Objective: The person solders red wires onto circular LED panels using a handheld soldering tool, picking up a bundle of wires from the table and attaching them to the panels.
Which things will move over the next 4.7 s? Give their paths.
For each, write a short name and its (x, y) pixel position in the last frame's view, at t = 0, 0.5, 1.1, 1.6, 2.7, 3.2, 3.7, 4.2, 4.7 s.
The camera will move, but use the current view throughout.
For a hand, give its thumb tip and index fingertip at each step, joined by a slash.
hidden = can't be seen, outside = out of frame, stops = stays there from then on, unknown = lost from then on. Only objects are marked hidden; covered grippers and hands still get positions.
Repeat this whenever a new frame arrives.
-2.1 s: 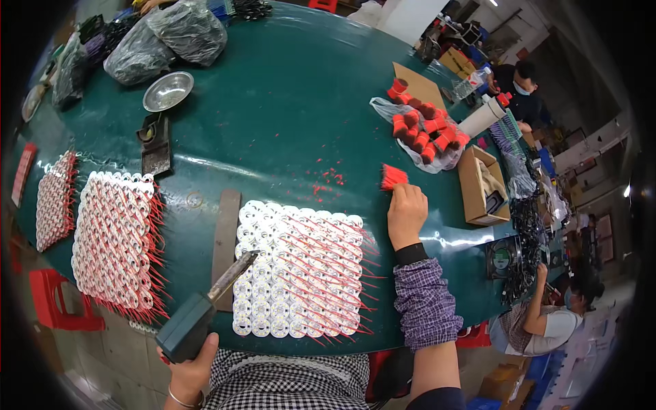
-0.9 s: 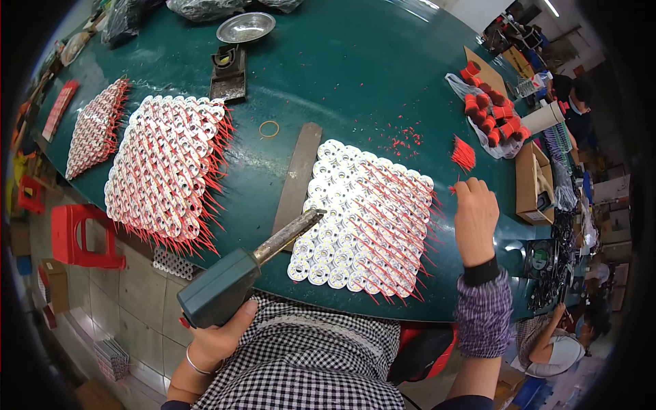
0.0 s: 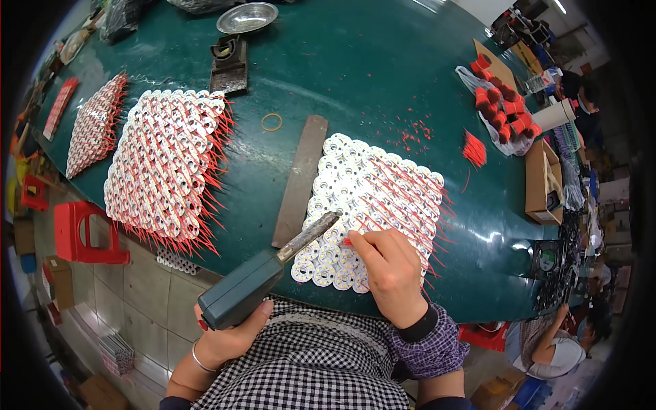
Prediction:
soldering gun with dark green body: (269, 263) (262, 262) (288, 272) (294, 275) (289, 286) (294, 290) (281, 291) (281, 291) (286, 295)
small bunch of red wires: (347, 241) (345, 238) (358, 250) (355, 250) (354, 261) (352, 262) (353, 262) (349, 266) (346, 265)
left hand: (269, 305)/(262, 287) (264, 311)/(254, 278) (276, 312)/(272, 294) (278, 310)/(274, 295) (274, 323)/(272, 306) (278, 322)/(276, 306) (271, 326)/(267, 313) stops
right hand: (364, 255)/(358, 237) (354, 245)/(354, 232) (372, 265)/(367, 245) (369, 264)/(366, 245) (366, 271)/(364, 257) (366, 272)/(363, 260) (364, 272)/(361, 259) (361, 277)/(359, 263) (359, 277)/(356, 262)

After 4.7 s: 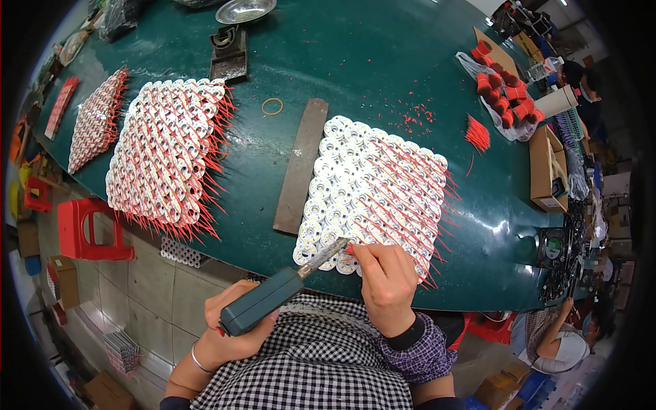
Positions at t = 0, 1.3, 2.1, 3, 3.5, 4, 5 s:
soldering gun with dark green body: (288, 281) (289, 295) (273, 296) (292, 293) (275, 298) (284, 299) (258, 298)
small bunch of red wires: (350, 249) (352, 264) (354, 267) (351, 264) (348, 268) (346, 269) (329, 266)
left hand: (274, 312)/(269, 297) (276, 323)/(272, 303) (266, 324)/(262, 314) (276, 323)/(271, 311) (266, 328)/(261, 312) (269, 330)/(266, 317) (254, 332)/(248, 315)
right hand: (363, 262)/(360, 246) (365, 277)/(362, 261) (365, 280)/(363, 263) (366, 276)/(360, 259) (362, 276)/(357, 264) (360, 278)/(357, 264) (346, 280)/(339, 262)

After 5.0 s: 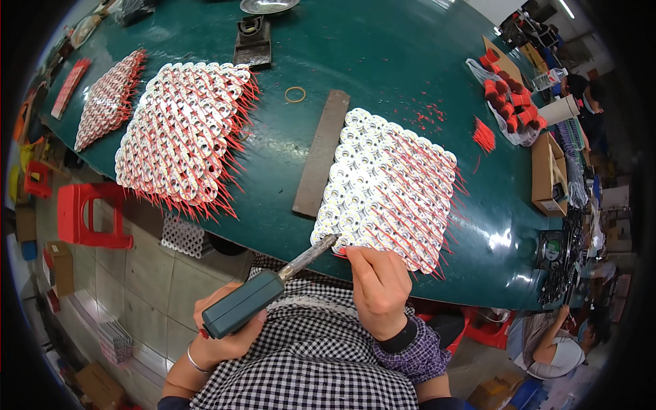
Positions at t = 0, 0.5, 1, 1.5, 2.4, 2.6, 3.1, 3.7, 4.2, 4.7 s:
soldering gun with dark green body: (269, 284) (277, 284) (267, 288) (277, 281) (272, 286) (267, 280) (278, 269) (283, 266) (277, 267) (290, 261)
small bunch of red wires: (343, 252) (339, 250) (339, 250) (349, 247) (349, 247) (350, 246) (346, 229) (347, 233) (351, 231) (353, 229)
left hand: (262, 319)/(258, 301) (265, 313)/(259, 300) (260, 315)/(255, 300) (268, 312)/(263, 296) (266, 312)/(262, 297) (261, 307)/(257, 289) (266, 300)/(261, 284) (268, 298)/(263, 286) (267, 296)/(262, 279) (274, 293)/(270, 280)
right hand: (359, 266)/(354, 248) (354, 261)/(349, 247) (353, 260)/(348, 247) (364, 258)/(359, 244) (363, 261)/(361, 242) (364, 257)/(363, 242) (358, 242)/(357, 228) (359, 243)/(356, 228) (364, 242)/(363, 226) (368, 237)/(365, 224)

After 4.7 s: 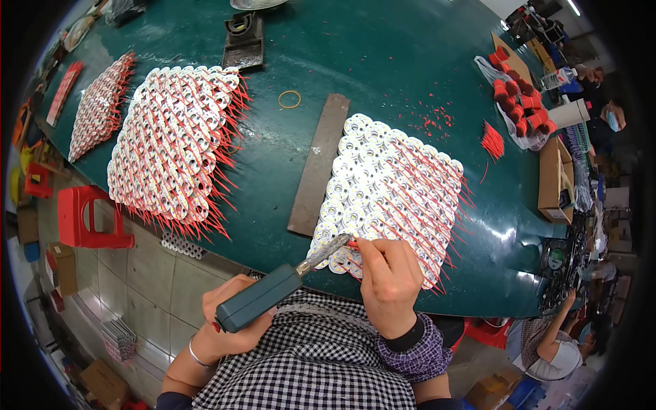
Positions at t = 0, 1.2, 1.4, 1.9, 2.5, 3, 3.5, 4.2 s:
soldering gun with dark green body: (287, 277) (288, 278) (276, 282) (271, 268) (284, 263) (273, 268) (286, 259) (294, 258)
small bunch of red wires: (353, 244) (354, 245) (353, 245) (353, 226) (351, 227) (352, 226) (362, 222) (362, 223)
left hand: (272, 309)/(267, 297) (271, 307)/(268, 290) (264, 308)/(262, 294) (262, 300)/(255, 282) (268, 296)/(264, 282) (265, 297)/(260, 281) (272, 293)/(268, 277) (276, 291)/(271, 279)
right hand: (368, 252)/(365, 241) (368, 256)/(366, 240) (368, 255)/(364, 240) (365, 242)/(362, 223) (365, 243)/(360, 226) (365, 243)/(360, 226) (372, 235)/(371, 222) (373, 234)/(370, 223)

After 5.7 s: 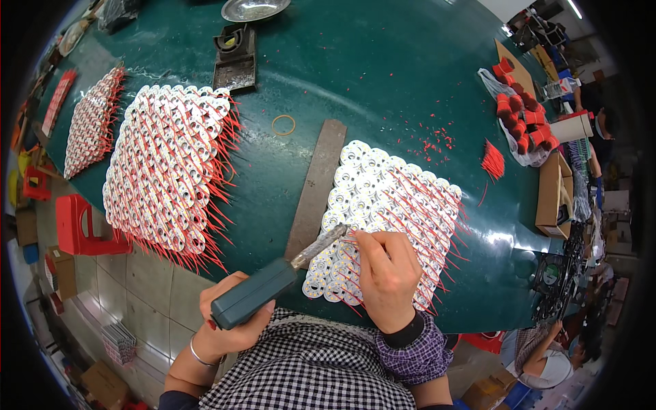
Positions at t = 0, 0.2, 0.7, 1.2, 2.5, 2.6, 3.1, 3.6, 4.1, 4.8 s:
soldering gun with dark green body: (282, 272) (272, 272) (289, 265) (298, 264) (295, 268) (297, 268) (300, 265) (281, 257) (296, 251) (280, 255)
small bunch of red wires: (353, 235) (354, 234) (363, 229) (361, 232) (360, 233) (360, 234) (361, 232) (367, 223) (361, 214) (363, 212)
left hand: (270, 303)/(267, 293) (266, 305)/(262, 290) (275, 300)/(271, 284) (280, 297)/(276, 287) (277, 303)/(274, 288) (277, 301)/(274, 289) (279, 301)/(276, 290) (270, 299)/(264, 275) (277, 286)/(276, 274) (272, 292)/(268, 276)
right hand: (364, 247)/(362, 233) (364, 247)/(361, 235) (373, 239)/(371, 229) (374, 243)/(371, 232) (373, 246)/(367, 232) (372, 246)/(367, 231) (374, 246)/(369, 230) (379, 239)/(378, 223) (370, 226)/(368, 211) (369, 226)/(369, 211)

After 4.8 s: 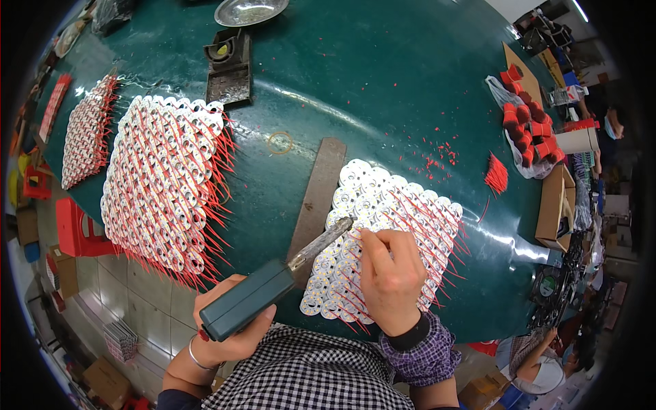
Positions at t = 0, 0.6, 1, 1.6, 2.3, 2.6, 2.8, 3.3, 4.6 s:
soldering gun with dark green body: (278, 274) (295, 262) (298, 263) (304, 264) (306, 263) (306, 263) (302, 265) (292, 270) hidden
left hand: (270, 310)/(266, 295) (282, 302)/(279, 284) (283, 302)/(281, 287) (286, 301)/(284, 289) (287, 300)/(284, 287) (285, 298)/(284, 290) (286, 301)/(283, 293) (279, 309)/(275, 295) unknown
right hand: (366, 245)/(367, 231) (376, 238)/(379, 237) (378, 240)/(377, 235) (378, 240)/(378, 235) (374, 232)/(377, 229) (373, 232)/(377, 230) (373, 233)/(377, 231) (366, 236)/(369, 233) (368, 240)/(373, 238)

